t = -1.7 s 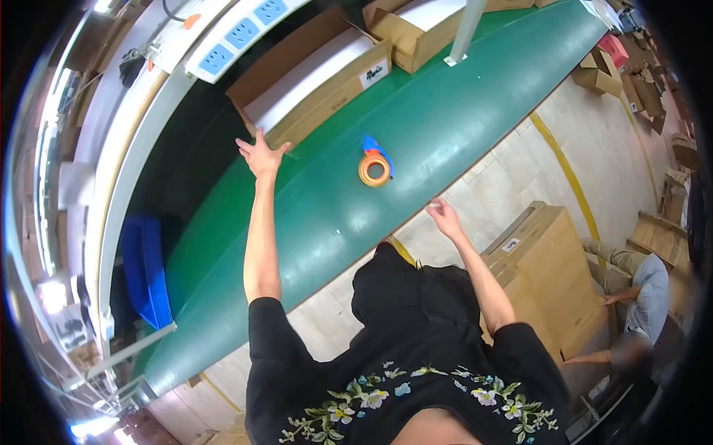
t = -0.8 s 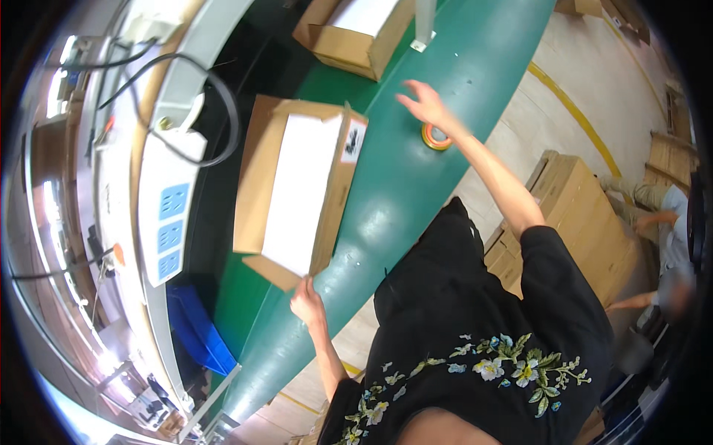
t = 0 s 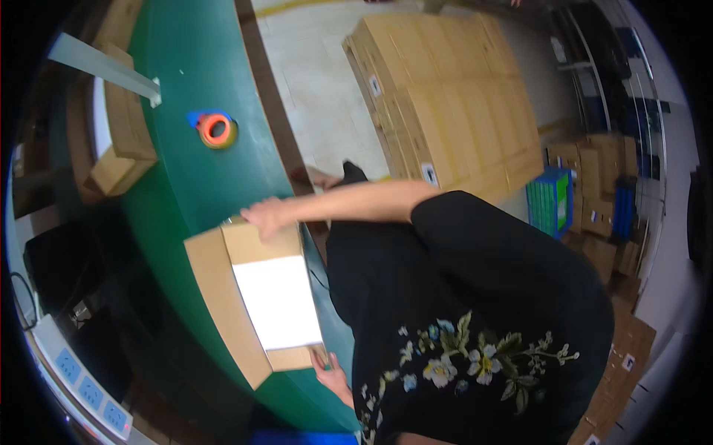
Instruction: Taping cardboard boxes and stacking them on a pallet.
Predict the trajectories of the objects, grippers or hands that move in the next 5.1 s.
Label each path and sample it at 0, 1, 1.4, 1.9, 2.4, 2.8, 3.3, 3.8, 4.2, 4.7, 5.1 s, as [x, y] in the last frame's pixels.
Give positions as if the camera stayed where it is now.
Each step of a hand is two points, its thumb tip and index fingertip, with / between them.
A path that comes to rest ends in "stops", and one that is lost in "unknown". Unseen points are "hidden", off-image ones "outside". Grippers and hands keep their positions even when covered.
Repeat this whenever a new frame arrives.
orange and blue tape dispenser: [214, 129] [214, 129] [214, 129] [209, 137] [290, 349] [294, 355] [290, 335] [290, 347] [285, 345] [273, 315] [238, 161]
long cardboard box: [265, 298] [278, 298] [277, 278] [284, 267] [271, 267] [273, 302] [273, 302] [273, 302] [274, 276] [284, 253] [297, 255]
left hand: [336, 353]/[313, 350] [298, 351]/[295, 356] [289, 353]/[296, 347] [286, 340]/[298, 332] [278, 329]/[276, 317] [295, 336]/[293, 319] [296, 316]/[295, 315] [295, 321]/[300, 317] [288, 319]/[288, 303] [294, 339]/[305, 328] [300, 341]/[306, 349]
right hand: [270, 241]/[251, 217] [261, 223]/[237, 197] [218, 159]/[214, 139] [215, 119]/[205, 109] [299, 303]/[273, 321] [301, 309]/[274, 326] [293, 299]/[267, 300] [295, 314]/[275, 306] [300, 318]/[281, 304] [297, 300]/[280, 289] [258, 145]/[246, 134]

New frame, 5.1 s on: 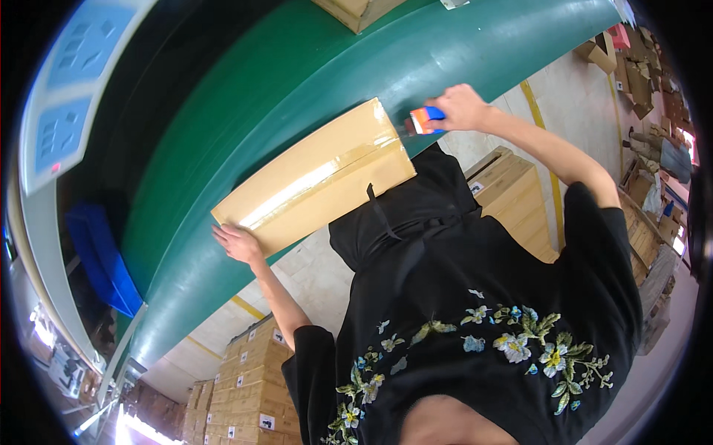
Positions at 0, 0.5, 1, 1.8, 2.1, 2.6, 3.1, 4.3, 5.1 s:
orange and blue tape dispenser: [426, 120] [402, 109] [453, 139] [431, 143] [409, 130] [415, 135] [413, 148] [422, 185] [370, 195]
long cardboard box: [316, 179] [320, 173] [318, 162] [318, 162] [318, 162] [328, 160] [330, 160] [432, 109] [420, 112]
left hand: [232, 220]/[221, 226] [400, 132]/[383, 106] [425, 113]/[429, 126] [351, 78]/[351, 79] [349, 70]/[345, 71] [355, 77]/[346, 77] [361, 76]/[362, 72] [359, 152]/[352, 140] [321, 107]/[317, 107]
right hand: [433, 127]/[436, 108] [403, 112]/[415, 105] [452, 139]/[456, 126] [432, 145]/[439, 134] [411, 132]/[421, 126] [417, 141]/[425, 133] [417, 138]/[424, 143] [423, 187]/[424, 169] [375, 191]/[385, 187]

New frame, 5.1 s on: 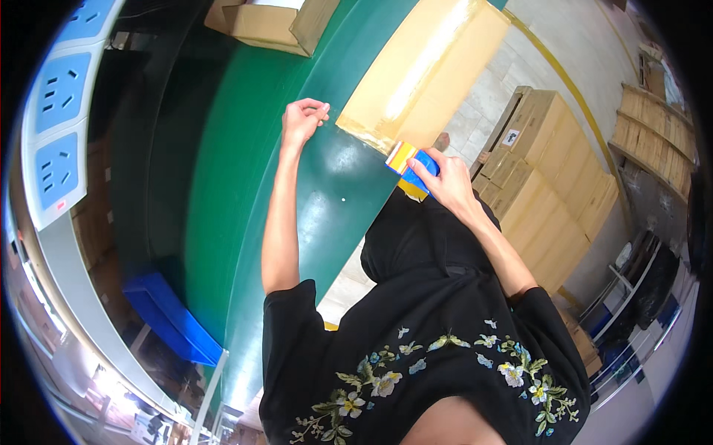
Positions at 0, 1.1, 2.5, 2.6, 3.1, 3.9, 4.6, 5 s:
orange and blue tape dispenser: [411, 168] [430, 182] outside [475, 2] [538, 125] [587, 235] [585, 230] [575, 227]
long cardboard box: [423, 69] [417, 77] [404, 62] [411, 62] [455, 101] [587, 171] [570, 171] [573, 169]
left hand: [330, 106]/[327, 108] [346, 117]/[341, 108] [321, 162]/[328, 155] [331, 157]/[345, 148] [367, 35]/[354, 52] [623, 155]/[620, 141] [613, 161]/[610, 153] [614, 169]/[620, 161]
right hand: [415, 163]/[423, 157] [439, 179]/[446, 173] outside outside [547, 126]/[545, 115] [585, 247]/[588, 244] [581, 244]/[586, 238] [572, 244]/[577, 238]

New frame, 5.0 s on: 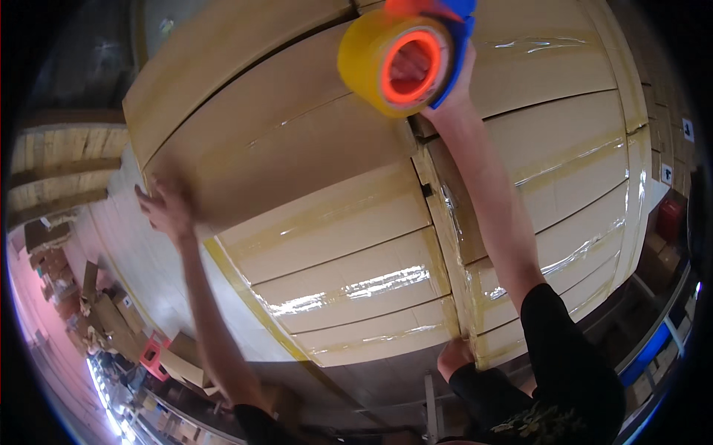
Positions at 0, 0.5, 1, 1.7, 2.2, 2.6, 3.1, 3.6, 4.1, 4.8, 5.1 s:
orange and blue tape dispenser: [407, 58] [457, 51] [443, 27] [467, 432] outside outside outside outside outside outside outside
long cardboard box: [278, 133] [284, 124] [314, 113] [314, 113] hidden hidden hidden hidden hidden hidden hidden
long cardboard box: outside outside outside outside outside outside [505, 442] [498, 434] [490, 428] [491, 437] [491, 437]
left hand: [160, 178]/[137, 190] [369, 159]/[352, 126] [418, 208]/[390, 175] [460, 444]/outside outside/[484, 444] outside [540, 426]/[536, 426] [527, 423]/[553, 417] [537, 426]/[541, 411] [511, 442]/[505, 440] [510, 443]/[508, 441]
right hand: [458, 19]/[415, 14] [479, 28]/[447, 17] [467, 11]/[444, 10] [443, 429]/[451, 429] outside outside outside outside outside outside outside

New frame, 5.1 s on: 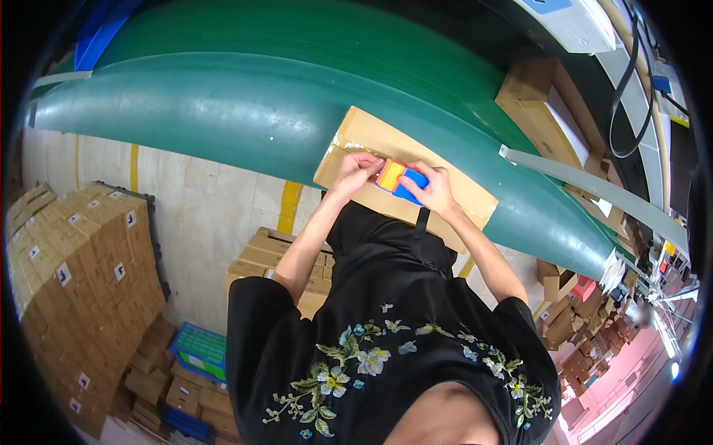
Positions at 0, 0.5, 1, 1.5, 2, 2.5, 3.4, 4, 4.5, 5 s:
orange and blue tape dispenser: [401, 181] [390, 178] [386, 174] [376, 168] [480, 222] [481, 215] [472, 260] [470, 191] [402, 322] [340, 344]
long cardboard box: [404, 178] [404, 178] [404, 178] [404, 178] [405, 180] [408, 178] [439, 196] [403, 169] [438, 295] [380, 341]
left hand: [384, 160]/[386, 164] [328, 132]/[325, 138] [317, 142]/[300, 130] [429, 113]/[427, 110] [405, 137]/[395, 134] [344, 128]/[325, 106] [460, 169]/[464, 153] [335, 88]/[327, 89] [491, 254]/[490, 232] [415, 345]/[422, 338]
right hand: [403, 179]/[410, 168] [395, 177]/[405, 170] [390, 171]/[401, 165] [375, 179]/[389, 165] [479, 231]/[487, 219] [477, 217]/[483, 209] [491, 253]/[479, 247] [491, 189]/[471, 185] [403, 332]/[407, 324] [330, 352]/[335, 349]

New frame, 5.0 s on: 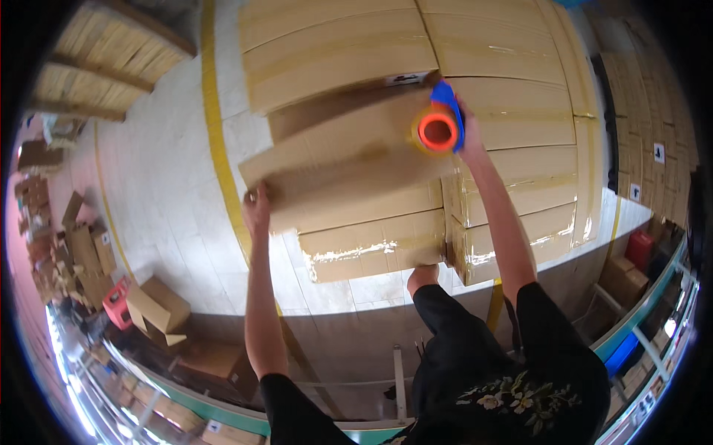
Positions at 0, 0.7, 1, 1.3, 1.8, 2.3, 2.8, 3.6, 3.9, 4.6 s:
orange and blue tape dispenser: [440, 122] [429, 296] [412, 309] [423, 362] [433, 426] outside [466, 419] [466, 423] [482, 426] [505, 418]
long cardboard box: [351, 161] [379, 180] hidden hidden hidden hidden hidden hidden hidden hidden
long cardboard box: outside outside outside outside outside [482, 431] [509, 410] [501, 415] [479, 425] [486, 432]
left hand: [262, 182]/[254, 187] [403, 330]/[401, 328] [425, 400]/[419, 403] [431, 442]/outside outside [501, 408]/[497, 409] [543, 377]/[550, 376] [525, 395]/[544, 386] [504, 403]/[516, 396] [511, 405]/[510, 403]
right hand: [459, 95]/[444, 99] [430, 267]/[421, 277] [387, 295]/[388, 302] [401, 365]/[399, 366] [406, 437]/[411, 430] outside [465, 425]/[472, 416] [470, 425]/[472, 417] [481, 430]/[479, 424] [503, 423]/[499, 419]

